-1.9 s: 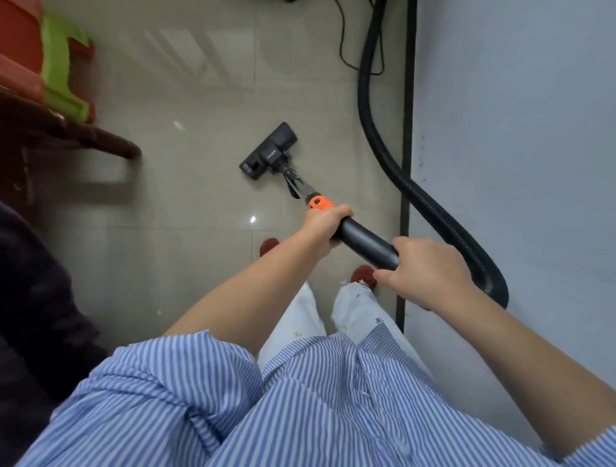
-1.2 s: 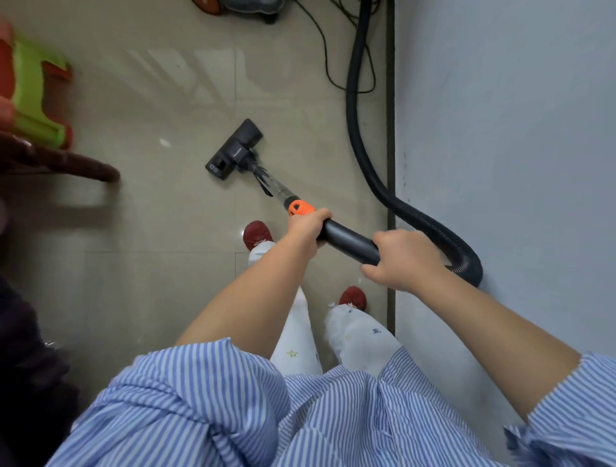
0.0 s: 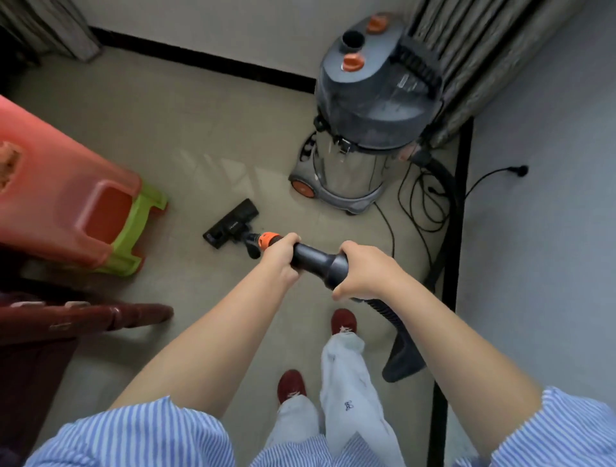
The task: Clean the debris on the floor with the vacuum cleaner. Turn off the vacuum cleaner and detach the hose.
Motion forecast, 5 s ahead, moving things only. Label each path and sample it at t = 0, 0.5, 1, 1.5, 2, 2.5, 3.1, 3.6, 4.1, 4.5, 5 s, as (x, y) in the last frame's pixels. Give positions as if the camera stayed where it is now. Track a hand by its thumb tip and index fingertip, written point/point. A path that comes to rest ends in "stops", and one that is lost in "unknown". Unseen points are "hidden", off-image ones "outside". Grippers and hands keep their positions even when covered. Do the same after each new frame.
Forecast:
vacuum wand with black handle and floor nozzle: (268, 241) (306, 151) (315, 142) (319, 147) (331, 139) (325, 158) (422, 203) (573, 249) (609, 267) (605, 273) outside
black ribbed vacuum hose: (404, 361) (464, 207) (472, 178) (470, 179) (470, 182) (464, 246) (504, 321) (606, 353) outside outside outside
left hand: (302, 242)/(298, 245) (342, 132)/(348, 130) (357, 113)/(356, 113) (361, 118)/(359, 108) (371, 111)/(371, 105) (365, 149)/(362, 149) (437, 195)/(439, 198) (584, 239)/(584, 246) (615, 257)/(609, 281) (611, 290)/(600, 267) outside
right hand: (330, 294)/(340, 265) (389, 104)/(390, 111) (392, 34)/(390, 31) (372, 29)/(366, 29) (384, 46)/(381, 19) (431, 169)/(406, 155) (546, 221)/(537, 190) outside outside outside outside

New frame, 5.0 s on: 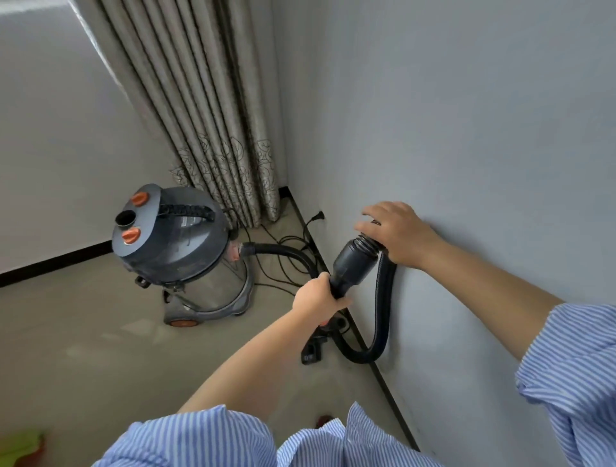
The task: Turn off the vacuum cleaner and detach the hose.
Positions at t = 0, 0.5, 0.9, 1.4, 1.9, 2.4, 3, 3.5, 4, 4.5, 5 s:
grey vacuum canister with orange knobs: (181, 248) (181, 248) (181, 248) (181, 248) (181, 248) (181, 248) (181, 248) (181, 248) (181, 248) (196, 246) (186, 254)
vacuum wand with black handle and floor nozzle: (335, 291) (325, 326) (314, 324) (351, 317) (374, 324) (369, 336) (319, 314) stops
black ribbed vacuum hose: (366, 356) (368, 359) (367, 353) (368, 342) (368, 257) (370, 261) (305, 296) stops
left hand: (351, 295)/(332, 285) (352, 325)/(344, 306) (333, 325)/(325, 304) (362, 295)/(348, 281) (391, 287)/(381, 280) (363, 301)/(362, 294) (142, 264)/(148, 251) (41, 243)/(43, 237) (112, 207)/(105, 212) (158, 191)/(163, 186) (133, 206)/(134, 203)
right hand: (405, 259)/(362, 231) (417, 256)/(395, 222) (389, 250)/(374, 226) (394, 196)/(376, 187) (407, 203)/(400, 189) (410, 225)/(410, 208) (241, 226)/(245, 201) (138, 224)/(153, 220) (156, 221)/(173, 224) (157, 216)/(166, 231) (149, 231)/(157, 243)

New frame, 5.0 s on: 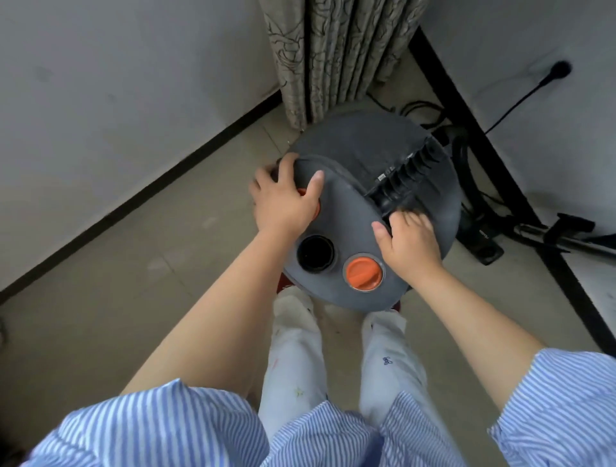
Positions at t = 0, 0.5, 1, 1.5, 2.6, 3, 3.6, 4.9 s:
grey vacuum canister with orange knobs: (366, 207) (365, 259) (389, 334) (403, 426) outside outside outside outside
left hand: (317, 170)/(293, 153) (312, 281)/(280, 268) (353, 393)/(315, 383) outside outside outside outside outside
right hand: (377, 220)/(393, 236) (382, 298)/(396, 288) (420, 368)/(427, 367) (434, 455)/(441, 456) outside outside outside outside

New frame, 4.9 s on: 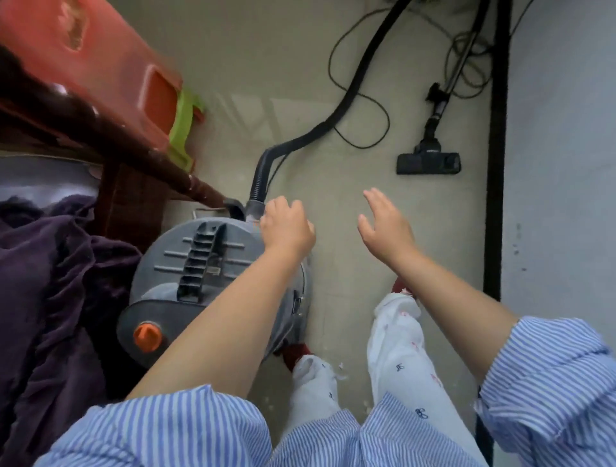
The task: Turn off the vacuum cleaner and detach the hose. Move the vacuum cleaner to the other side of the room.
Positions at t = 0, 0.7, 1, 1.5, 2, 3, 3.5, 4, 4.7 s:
vacuum wand with black handle and floor nozzle: (460, 65) (460, 65) (460, 65) (460, 65) (460, 65) (449, 30) outside outside outside
black ribbed vacuum hose: (356, 85) (356, 85) (356, 85) (356, 85) (356, 85) (391, 44) outside outside outside
left hand: (303, 218)/(294, 209) outside outside outside outside outside outside outside outside
right hand: (361, 213)/(365, 188) outside outside outside outside outside outside outside outside

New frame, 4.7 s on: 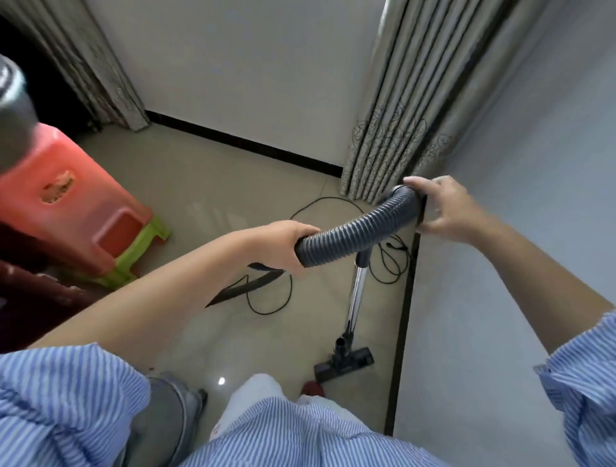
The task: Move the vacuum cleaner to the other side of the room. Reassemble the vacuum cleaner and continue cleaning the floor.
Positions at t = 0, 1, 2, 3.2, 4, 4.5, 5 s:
vacuum wand with black handle and floor nozzle: (360, 274) outside outside outside outside outside outside
black ribbed vacuum hose: (327, 246) (233, 462) outside outside outside outside outside
left hand: (304, 272)/(326, 253) outside outside outside outside outside outside
right hand: (417, 232)/(399, 186) outside unknown

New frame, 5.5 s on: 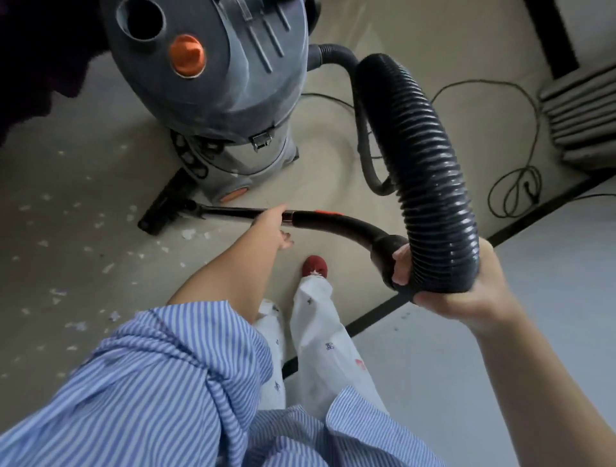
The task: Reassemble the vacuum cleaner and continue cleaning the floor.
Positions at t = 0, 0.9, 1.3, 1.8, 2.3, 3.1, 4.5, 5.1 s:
vacuum wand with black handle and floor nozzle: (313, 219) (335, 184) (268, 214) (167, 271) outside outside outside outside
black ribbed vacuum hose: (390, 96) (550, 104) (431, 276) (385, 276) (217, 302) (197, 102) (123, 202) outside
left hand: (292, 205)/(281, 221) (311, 182)/(316, 179) (269, 207)/(274, 207) (186, 234)/(182, 243) outside (5, 149)/outside outside outside
right hand: (414, 294)/(413, 275) (562, 231)/(560, 233) (393, 215)/(394, 196) (302, 318)/(255, 265) (103, 295)/(23, 249) outside (23, 252)/(49, 233) outside

